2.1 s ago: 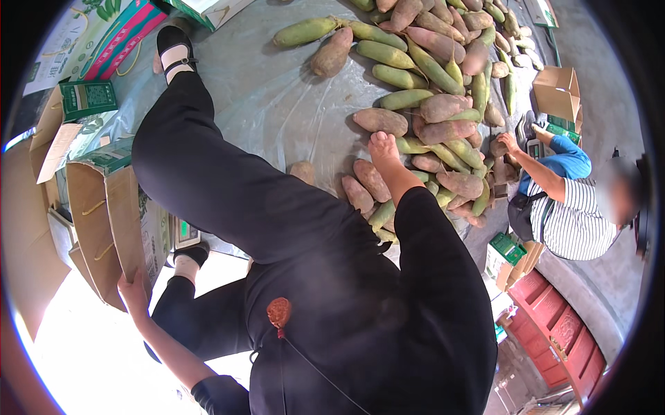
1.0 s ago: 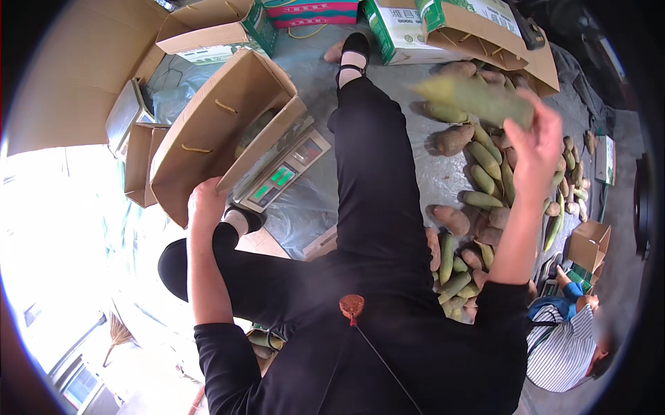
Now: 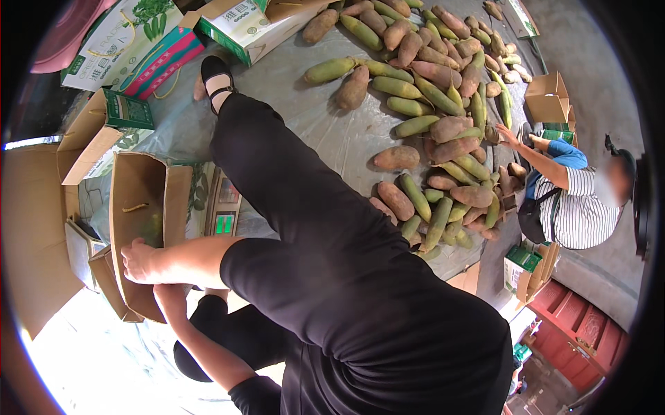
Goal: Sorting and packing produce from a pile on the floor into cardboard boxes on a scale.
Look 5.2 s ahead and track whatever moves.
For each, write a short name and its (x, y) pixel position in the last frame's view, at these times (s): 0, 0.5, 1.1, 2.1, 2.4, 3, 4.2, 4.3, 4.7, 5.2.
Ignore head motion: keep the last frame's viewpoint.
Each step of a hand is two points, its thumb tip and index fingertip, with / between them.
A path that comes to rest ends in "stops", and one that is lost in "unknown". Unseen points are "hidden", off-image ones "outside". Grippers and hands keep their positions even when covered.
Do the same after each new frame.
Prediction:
curved green radish: (415, 196) (415, 196) (415, 196) (412, 192) (388, 155) (104, 165) hidden hidden hidden hidden
left hand: (174, 270)/(169, 267) (174, 277)/(170, 270) (170, 286)/(166, 280) (176, 282)/(171, 276) (181, 278)/(177, 270) (182, 279)/(175, 272) (173, 277)/(169, 269) (172, 284)/(167, 276) stops
right hand: (136, 273)/(135, 268) (135, 190)/(122, 173) (408, 186)/(411, 179) (406, 193)/(412, 174) (395, 157)/(398, 135) (122, 157)/(111, 101) (385, 192)/(390, 187) (386, 187)/(391, 183) (383, 160)/(384, 151) (393, 173)/(389, 158)

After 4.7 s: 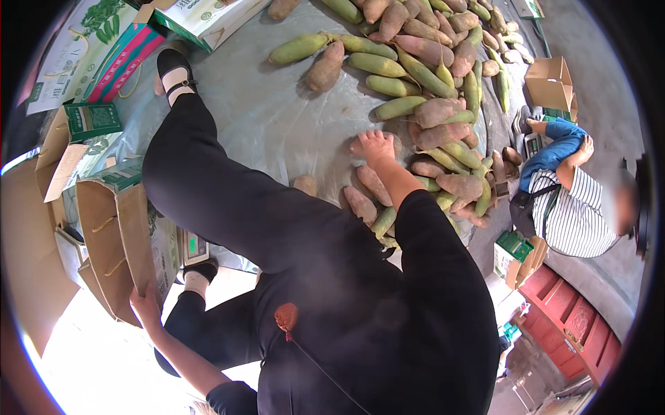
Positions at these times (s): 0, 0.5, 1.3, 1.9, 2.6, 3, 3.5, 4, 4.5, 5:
plump reddish sweet potato: (374, 145) (373, 152) (157, 48) (98, 259) hidden hidden hidden hidden hidden (140, 268)
oblong reddish sweet potato: (374, 185) (374, 185) (374, 185) (374, 185) (374, 185) (374, 185) (368, 183) (360, 180) (332, 131) (130, 79)
left hand: (149, 284)/(145, 278) (150, 286)/(147, 280) (157, 283)/(155, 273) (156, 289)/(152, 283) (150, 284)/(145, 278) (151, 295)/(144, 293) (151, 292)/(147, 290) (151, 292)/(147, 288) (157, 290)/(151, 284) (161, 289)/(158, 284)
right hand: (363, 145)/(364, 135) (374, 159)/(371, 143) (142, 95)/(143, 14) (111, 275)/(94, 245) (272, 66)/(277, 54) (365, 166)/(368, 154) (368, 180)/(372, 167) (361, 188)/(366, 169) (335, 145)/(338, 121) (117, 119)/(122, 30)

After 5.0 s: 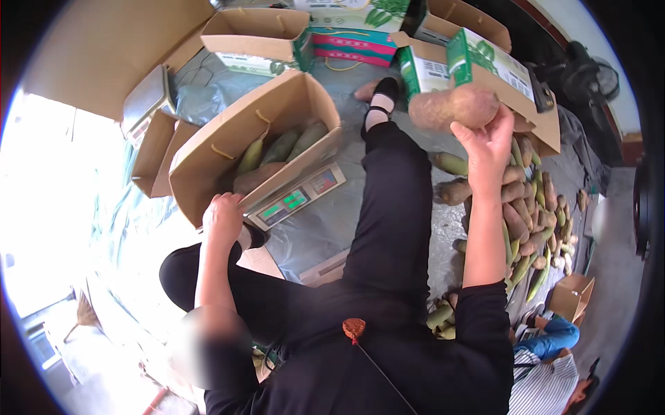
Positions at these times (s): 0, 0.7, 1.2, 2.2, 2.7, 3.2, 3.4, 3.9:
oblong reddish sweet potato: (454, 108) (286, 135) stops
long green radish: hidden hidden hidden (419, 324) (434, 318) (431, 299) (430, 283) (442, 166)
left hand: (240, 210)/(241, 203) (243, 208)/(242, 201) (243, 205)/(241, 191) (218, 199)/(215, 189) (231, 196)/(226, 187) (237, 205)/(230, 193) (235, 209)/(231, 196) (224, 214)/(221, 206)
right hand: (456, 123)/(488, 96) (274, 142)/(259, 117) (441, 141)/(443, 129) (422, 315)/(427, 311) (422, 323)/(432, 327) (422, 312)/(432, 311) (424, 298)/(434, 291) (453, 178)/(467, 153)

